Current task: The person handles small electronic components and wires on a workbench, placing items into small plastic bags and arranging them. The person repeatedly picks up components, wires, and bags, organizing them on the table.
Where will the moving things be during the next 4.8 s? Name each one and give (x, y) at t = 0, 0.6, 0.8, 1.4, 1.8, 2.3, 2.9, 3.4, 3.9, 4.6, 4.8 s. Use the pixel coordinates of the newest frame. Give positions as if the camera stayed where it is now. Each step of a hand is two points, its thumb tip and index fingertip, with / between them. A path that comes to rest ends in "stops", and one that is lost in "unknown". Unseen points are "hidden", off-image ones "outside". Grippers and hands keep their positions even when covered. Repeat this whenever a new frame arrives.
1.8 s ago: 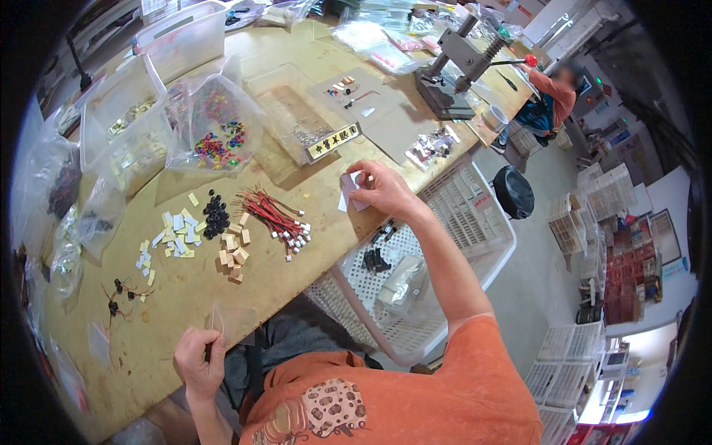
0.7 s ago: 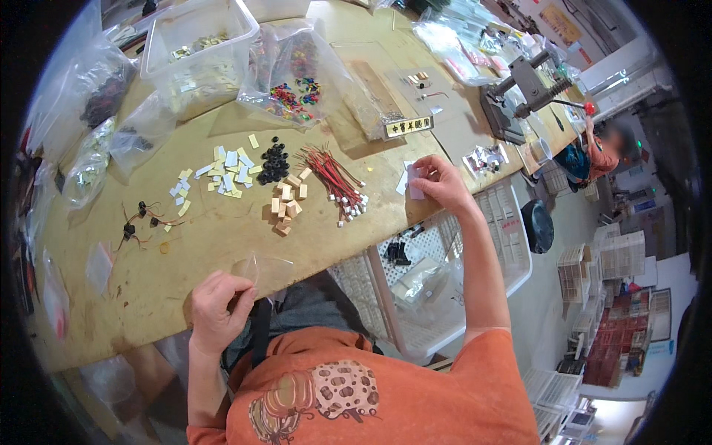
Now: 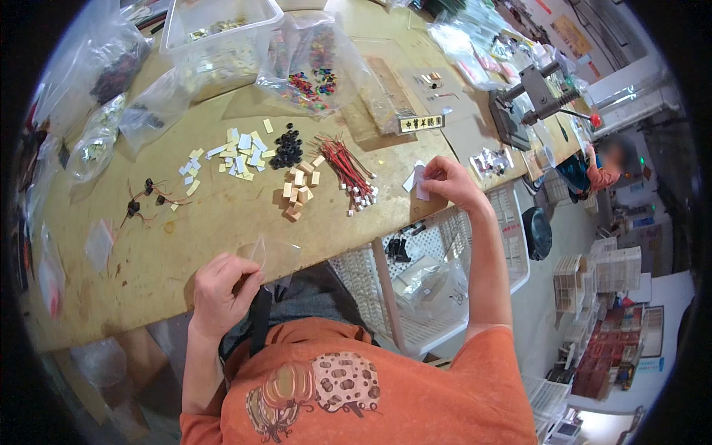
small clear zip bag: (273, 258) (275, 256) (274, 258) (275, 257) (272, 259) (283, 264) (314, 282) (309, 284) (301, 282) (294, 271) (292, 279)
white rectangular strip: (421, 176) (420, 174) (421, 175) (421, 176) (427, 172) (409, 174) (310, 275) hidden hidden hidden hidden
red and black wire with white connector: hidden hidden hidden hidden hidden hidden hidden hidden (367, 159) (345, 211) (303, 263)
left hand: (258, 273)/(252, 273) (258, 273)/(253, 271) (258, 272)/(252, 272) (258, 272)/(252, 272) (262, 276)/(257, 274) (278, 282)/(271, 281) (308, 300)/(300, 298) (301, 306)/(293, 304) (297, 304)/(288, 300) (289, 294)/(280, 289) (290, 295)/(280, 292)
right hand: (424, 185)/(425, 175) (422, 177)/(424, 172) (422, 178)/(424, 174) (424, 176)/(427, 175) (437, 163)/(438, 165) (415, 165)/(412, 161) (331, 275)/(322, 272) (348, 269)/(330, 262) (376, 157)/(380, 154) (339, 212)/(334, 209) (306, 271)/(297, 263)

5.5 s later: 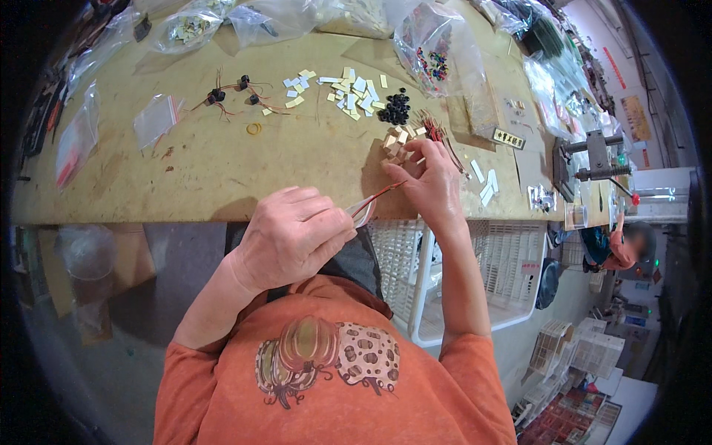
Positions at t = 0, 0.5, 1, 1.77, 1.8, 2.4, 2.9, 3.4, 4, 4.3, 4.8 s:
small clear zip bag: (360, 212) (358, 204) (362, 223) (339, 195) (340, 195) (344, 191) (353, 204) (364, 232) (372, 227) (370, 231) (360, 237)
red and black wire with white connector: (376, 196) (373, 185) (363, 180) (349, 174) (349, 173) (351, 169) hidden hidden hidden hidden hidden
small wooden block: (400, 157) (425, 177) (358, 213) (333, 195) (334, 195) (337, 189) hidden hidden hidden hidden hidden
small black cap: hidden hidden hidden (402, 120) (403, 120) (425, 114) (349, 198) (358, 211) (367, 225) (365, 229) (355, 235)
small adhesive pads: hidden hidden hidden hidden hidden hidden hidden hidden (297, 88) (301, 85) (325, 83)
left hand: (346, 231)/(340, 229) (345, 225)/(339, 219) (353, 233)/(346, 227) (328, 206)/(321, 203) (329, 206)/(323, 203) (332, 202)/(326, 197) (340, 218)/(334, 212) (329, 194)/(333, 185) (284, 106)/(281, 103) (293, 100)/(294, 95) (321, 81)/(321, 75)
right hand: (392, 165)/(410, 149) (419, 184)/(424, 165) (375, 225)/(368, 212) (411, 123)/(413, 116) (409, 125)/(412, 118) (425, 118)/(428, 111) (369, 204)/(369, 198) (390, 238)/(382, 231) (391, 245)/(389, 234) (382, 253)/(385, 237) (378, 253)/(374, 244)

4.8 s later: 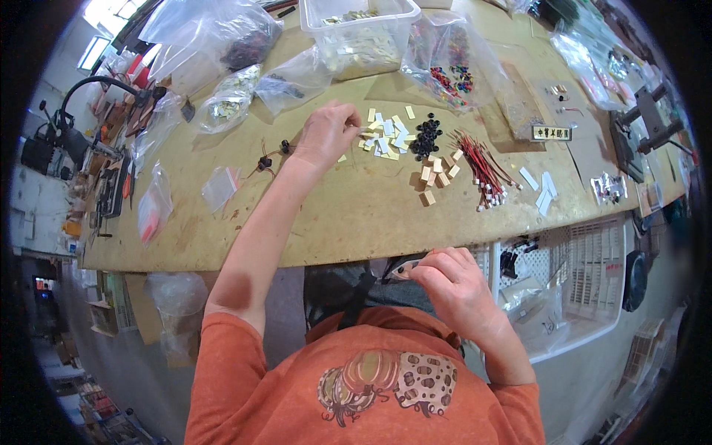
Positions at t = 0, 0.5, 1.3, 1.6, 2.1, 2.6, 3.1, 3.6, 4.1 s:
small clear zip bag: (405, 270) (400, 271) (383, 233) (375, 235) (374, 234) (373, 243) (344, 240) (349, 248) (389, 248)
small black cap: (400, 269) (398, 270) (380, 229) (374, 231) (366, 235) (365, 243) hidden hidden hidden
small adhesive pads: (358, 128) (369, 133) (381, 183) (381, 215) (378, 229) hidden hidden hidden hidden
black round component with thin wires: (282, 171) (282, 171) (282, 171) (282, 171) (282, 171) (293, 175) (290, 197) hidden hidden
left hand: (353, 128)/(352, 122) (360, 138)/(364, 132) (375, 191)/(372, 181) (377, 219)/(375, 216) (339, 211)/(343, 204) (300, 176)/(296, 167) (306, 201)/(301, 183) (344, 238)/(340, 226) (380, 243)/(380, 237)
right hand: (425, 284)/(418, 276) (414, 298)/(414, 276) (408, 245)/(400, 234) (397, 244)/(388, 233) (395, 242)/(389, 235) (394, 249)/(390, 241) (366, 246)/(358, 238) (364, 251)/(353, 240) (411, 253)/(403, 238)

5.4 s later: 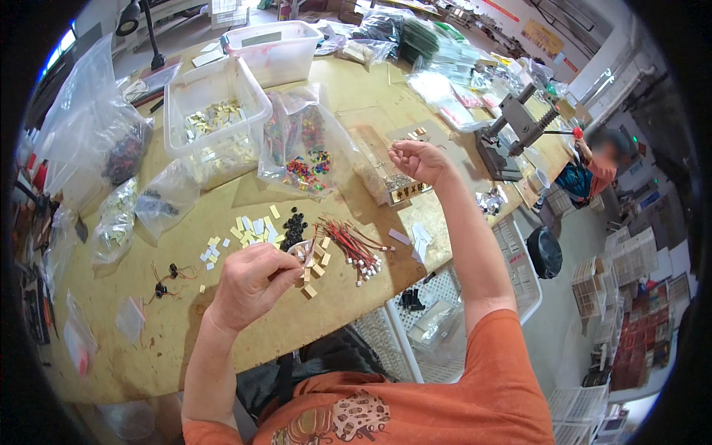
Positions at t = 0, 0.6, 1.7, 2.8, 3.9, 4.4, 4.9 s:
small clear zip bag: (301, 256) (277, 238) (301, 250) (299, 242) (274, 227) (285, 230) (297, 248)
red and black wire with white connector: (311, 245) (287, 225) hidden (303, 231) (280, 219) (288, 225) (297, 226)
bunch of tiny metal parts: (400, 154) (395, 149) (328, 238) hidden hidden hidden hidden
bunch of colored LEDs: hidden hidden hidden (307, 163) (328, 173) (334, 213) (323, 236)
left hand: (294, 271)/(290, 269) (276, 253)/(272, 251) (295, 263)/(293, 257) (296, 258)/(287, 255) (273, 242)/(266, 243) (278, 250)/(274, 243) (292, 259)/(286, 257)
right hand: (397, 144)/(395, 145) (408, 131)/(390, 137) (348, 194)/(314, 225) (305, 174)/(316, 160) (346, 151)/(313, 162) (362, 173)/(317, 201) (332, 184)/(305, 230)

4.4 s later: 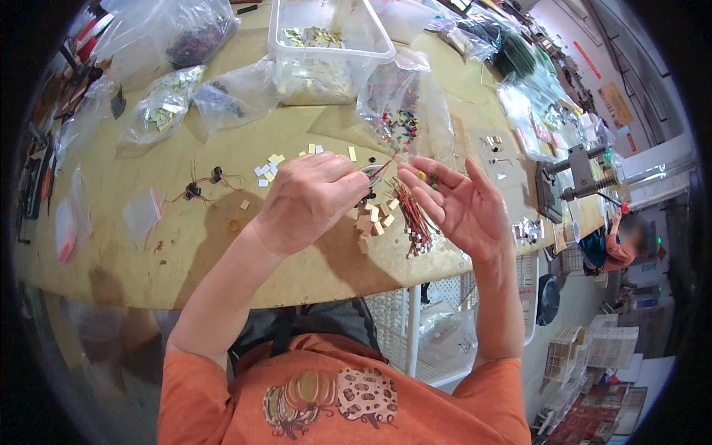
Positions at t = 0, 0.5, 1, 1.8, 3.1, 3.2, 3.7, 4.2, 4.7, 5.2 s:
small clear zip bag: (374, 175) (377, 197) (383, 194) (383, 195) (381, 238) (382, 237) (384, 234) (378, 225) (375, 221) (380, 226)
white rectangular strip: hidden hidden hidden (390, 200) (380, 242) (381, 240) (388, 236) (376, 237) (371, 229) (379, 235)
red and black wire with white connector: (379, 170) (390, 176) (402, 181) (401, 180) hidden hidden hidden hidden hidden hidden
black round component with thin wires: hidden hidden hidden (371, 199) hidden hidden hidden hidden hidden (367, 226)
bunch of colored LEDs: (425, 178) (413, 195) hidden hidden hidden hidden hidden hidden hidden hidden
left hand: (357, 191)/(359, 183) (365, 206)/(362, 202) (372, 195)/(370, 186) (368, 184)/(369, 179) (377, 231)/(379, 225) (378, 225)/(377, 220) (381, 214)/(378, 207) (383, 219)/(386, 210) (383, 206)/(382, 205) (369, 206)/(365, 208)
right hand: (466, 153)/(414, 159) (443, 150)/(396, 182) (450, 163)/(435, 158) (393, 219)/(384, 200) (398, 220)/(395, 224) (397, 218)/(395, 219) (401, 219)/(398, 208) (399, 222)/(398, 216) (403, 205)/(401, 202) (410, 206)/(405, 204)

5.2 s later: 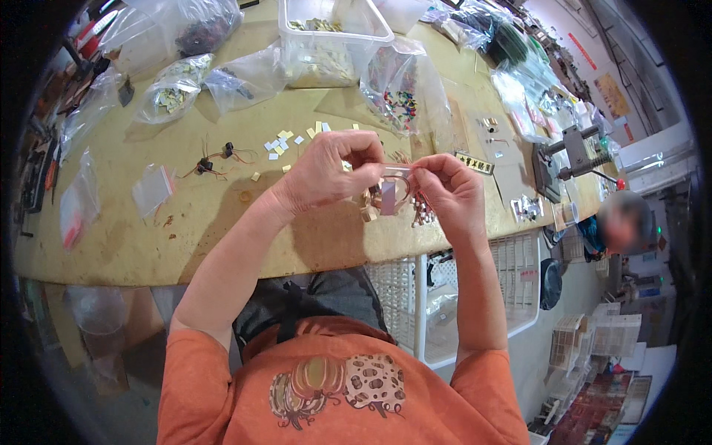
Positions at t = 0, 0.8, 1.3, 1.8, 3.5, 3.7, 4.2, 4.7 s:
small clear zip bag: (387, 190) (386, 192) (391, 183) (387, 190) (401, 198) (401, 201) (486, 212) (522, 209)
black round component with thin wires: (375, 190) hidden hidden (378, 186) (403, 184) (405, 189) hidden hidden
left hand: (377, 170)/(373, 173) (381, 175)/(383, 174) (362, 174)/(367, 172) (381, 165)/(384, 164) (390, 194)/(392, 185) (392, 199)/(394, 192) (377, 170)/(386, 171) (337, 176)/(343, 176)
right hand: (414, 171)/(410, 170) (398, 176)/(402, 177) (418, 165)/(416, 167) (406, 168)/(406, 169) (405, 211)/(398, 192) (407, 212)/(400, 195) (492, 207)/(488, 199) (499, 223)/(507, 210)

